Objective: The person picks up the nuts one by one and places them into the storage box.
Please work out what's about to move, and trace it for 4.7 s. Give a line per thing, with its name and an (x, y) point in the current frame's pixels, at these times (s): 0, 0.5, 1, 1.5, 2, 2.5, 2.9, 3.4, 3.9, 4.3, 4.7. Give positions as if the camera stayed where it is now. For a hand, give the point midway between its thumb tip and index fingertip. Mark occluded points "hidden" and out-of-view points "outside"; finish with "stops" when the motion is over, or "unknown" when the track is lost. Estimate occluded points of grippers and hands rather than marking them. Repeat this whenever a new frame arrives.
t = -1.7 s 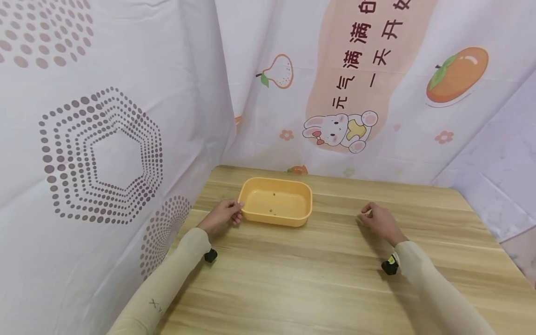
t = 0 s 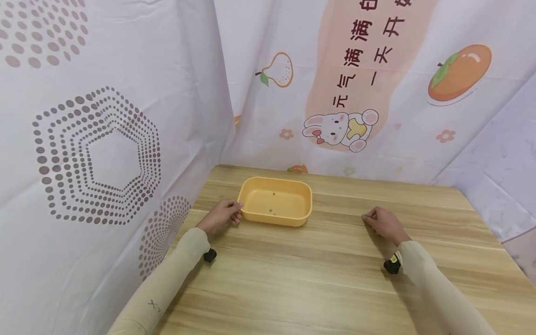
small metal nut: hidden hidden hidden (363, 217) (363, 216) (361, 215) (360, 214) (358, 213) (355, 212) (352, 211) (350, 210)
right hand: (366, 221) (366, 222) (368, 223) (366, 221) (365, 218) (364, 217) (363, 216) (361, 214) (357, 213) (354, 213) (352, 213)

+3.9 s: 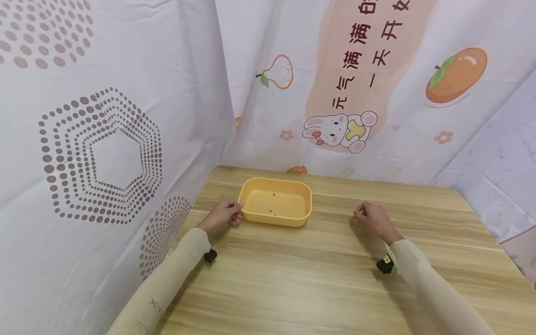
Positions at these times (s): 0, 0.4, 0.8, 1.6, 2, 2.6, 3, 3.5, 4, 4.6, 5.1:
small metal nut: (354, 212) (352, 211) (349, 211) (344, 210) (340, 210) (335, 210) (330, 209) (324, 208) (319, 206) (314, 205) (309, 204)
right hand: (356, 214) (353, 213) (351, 213) (345, 212) (342, 212) (337, 211) (331, 211) (325, 210) (320, 208) (314, 208) (308, 208)

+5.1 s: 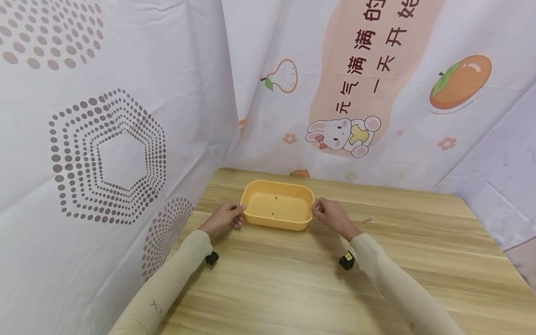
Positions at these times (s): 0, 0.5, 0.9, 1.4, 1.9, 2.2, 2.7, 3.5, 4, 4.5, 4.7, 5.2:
right hand: (311, 211) (310, 211) (310, 211) (311, 211) (321, 212) (328, 213) (336, 214) (351, 216) (359, 217) (363, 220) (364, 221) (368, 228)

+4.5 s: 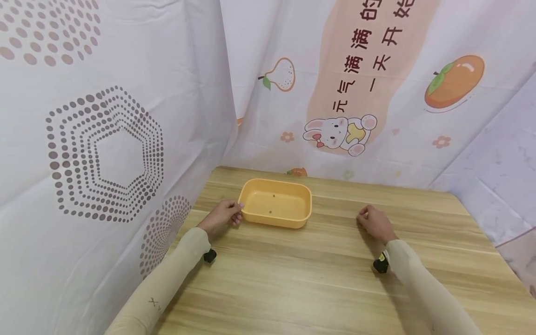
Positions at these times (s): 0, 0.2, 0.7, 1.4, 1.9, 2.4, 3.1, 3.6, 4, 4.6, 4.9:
right hand: (360, 218) (361, 219) (364, 226) (366, 227) (367, 228) (365, 225) (359, 219) (354, 224) (353, 226) (359, 229) (357, 226)

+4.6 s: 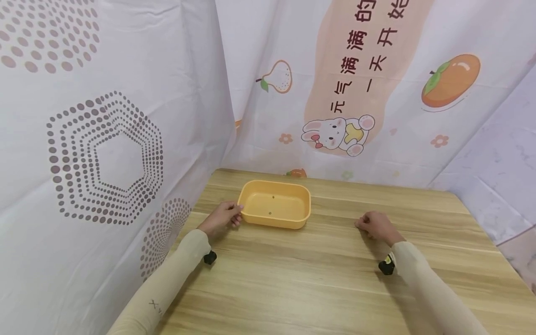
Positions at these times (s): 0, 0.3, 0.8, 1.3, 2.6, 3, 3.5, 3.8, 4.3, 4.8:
small metal nut: hidden hidden hidden (353, 221) (350, 219) (347, 217) (344, 214) (342, 212) (337, 210) (331, 208)
right hand: (358, 228) (357, 226) (354, 223) (355, 224) (352, 220) (350, 218) (347, 216) (344, 215) (338, 213) (332, 212)

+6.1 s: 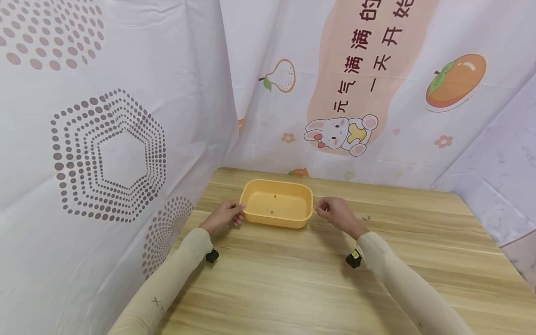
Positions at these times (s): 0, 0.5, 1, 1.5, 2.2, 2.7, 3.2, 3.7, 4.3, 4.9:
right hand: (315, 211) (310, 213) (309, 212) (325, 213) (348, 214) (361, 215) (371, 217) (373, 221) stops

